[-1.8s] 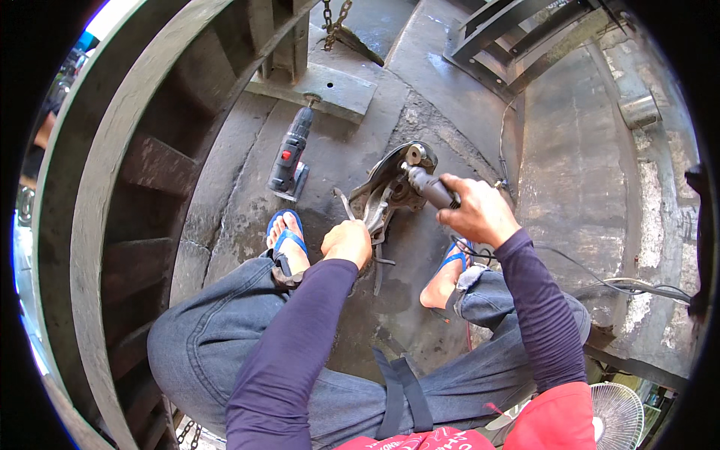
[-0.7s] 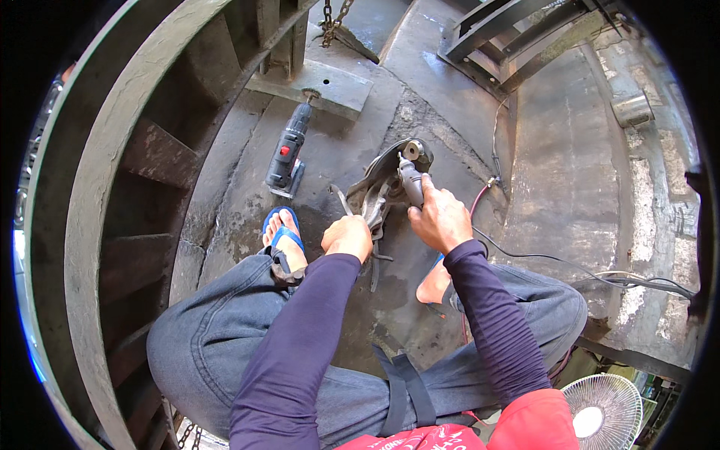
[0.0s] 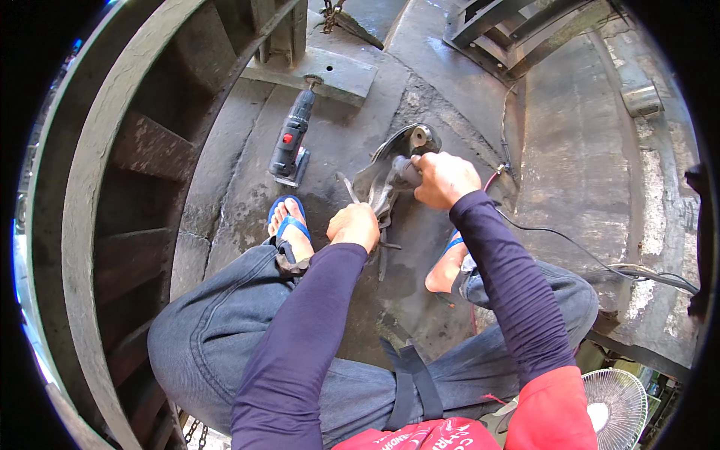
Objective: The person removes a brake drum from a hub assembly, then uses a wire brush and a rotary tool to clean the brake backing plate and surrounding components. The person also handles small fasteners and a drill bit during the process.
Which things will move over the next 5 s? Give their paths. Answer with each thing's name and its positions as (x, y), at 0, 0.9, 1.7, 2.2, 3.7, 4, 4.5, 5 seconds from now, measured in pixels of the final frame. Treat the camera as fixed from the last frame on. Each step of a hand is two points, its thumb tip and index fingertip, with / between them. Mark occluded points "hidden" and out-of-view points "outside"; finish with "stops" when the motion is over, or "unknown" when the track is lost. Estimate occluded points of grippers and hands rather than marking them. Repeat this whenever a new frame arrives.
grey corded rotary tool: (414, 174) (412, 156) (414, 154) (408, 159) (413, 185) (411, 181) (407, 188) (420, 190)
right hand: (427, 182)/(424, 174) (422, 159)/(421, 150) (427, 154)/(425, 146) (424, 163)/(423, 157) (430, 195)/(410, 168) (426, 192)/(414, 174) (424, 196)/(410, 176) (438, 203)/(419, 179)

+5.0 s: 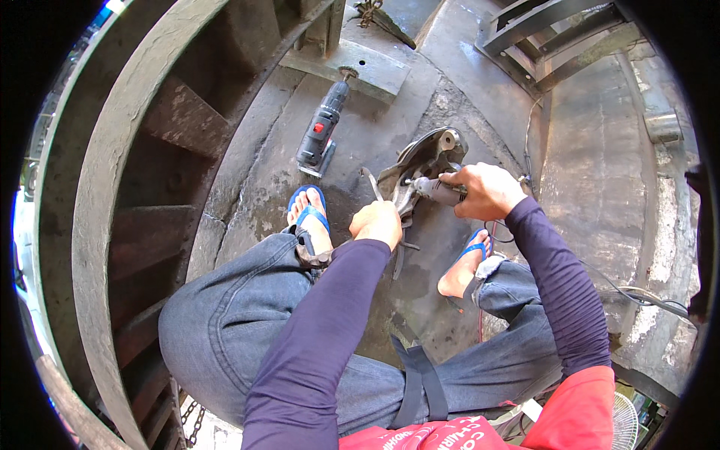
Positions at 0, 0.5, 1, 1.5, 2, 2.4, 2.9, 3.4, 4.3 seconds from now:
grey corded rotary tool: (446, 193) (451, 189) (448, 180) (455, 182) (461, 180) (449, 179) (442, 183) (442, 177) (441, 174)
right hand: (462, 209)/(445, 182) (472, 204)/(444, 180) (471, 189)/(439, 172) (478, 190)/(450, 172) (484, 193)/(456, 169) (472, 193)/(450, 174) (467, 186)/(448, 176) (469, 181)/(449, 174) (464, 179)/(449, 170)

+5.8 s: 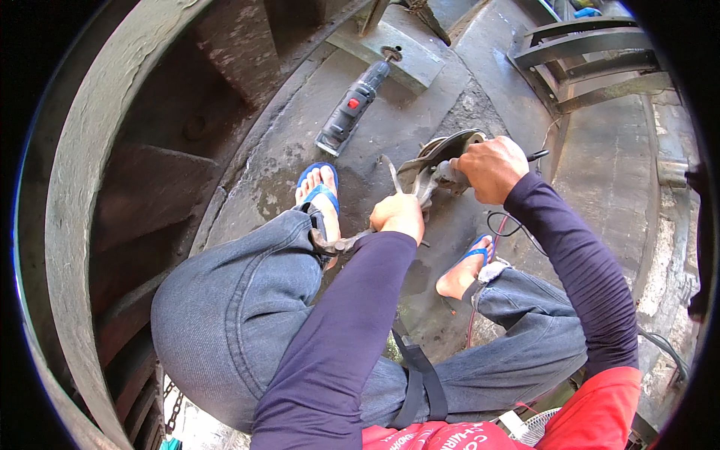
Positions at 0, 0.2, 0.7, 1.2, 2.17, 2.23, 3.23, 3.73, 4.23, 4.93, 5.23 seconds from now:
grey corded rotary tool: (457, 172) (468, 166) (453, 167) (468, 173) (461, 184) (461, 186) (442, 179) (442, 199) (448, 197) (447, 182) (447, 182)
left hand: (404, 218)/(402, 214) (401, 215)/(398, 212) (397, 217)/(392, 211) (389, 219)/(385, 210) (384, 218)/(379, 210) (383, 220)/(379, 211) (386, 215)/(384, 203) (376, 223)/(373, 213) (377, 221)/(372, 212) stops
right hand: (481, 177)/(478, 172) (484, 179)/(477, 168) (467, 178)/(466, 165) (471, 185)/(477, 176) (453, 178)/(451, 178) (453, 178)/(449, 181) (445, 174)/(438, 171) (440, 212)/(453, 190) (445, 215)/(457, 189) (447, 198)/(451, 187) (450, 198)/(450, 179)

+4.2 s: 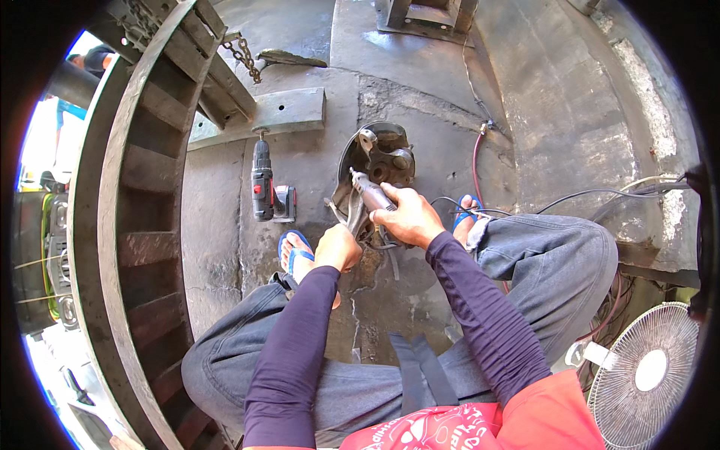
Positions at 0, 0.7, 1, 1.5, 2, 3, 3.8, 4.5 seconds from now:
grey corded rotary tool: (377, 200) (370, 188) (370, 188) (371, 189) (373, 184) (375, 172) (370, 171) (381, 177)
right hand: (378, 218)/(386, 185) (375, 201)/(380, 187) (376, 200)/(375, 182) (383, 200)/(376, 178) (389, 195)/(381, 176) (386, 179)/(387, 170) (373, 177)/(385, 172) (380, 193)/(386, 176)

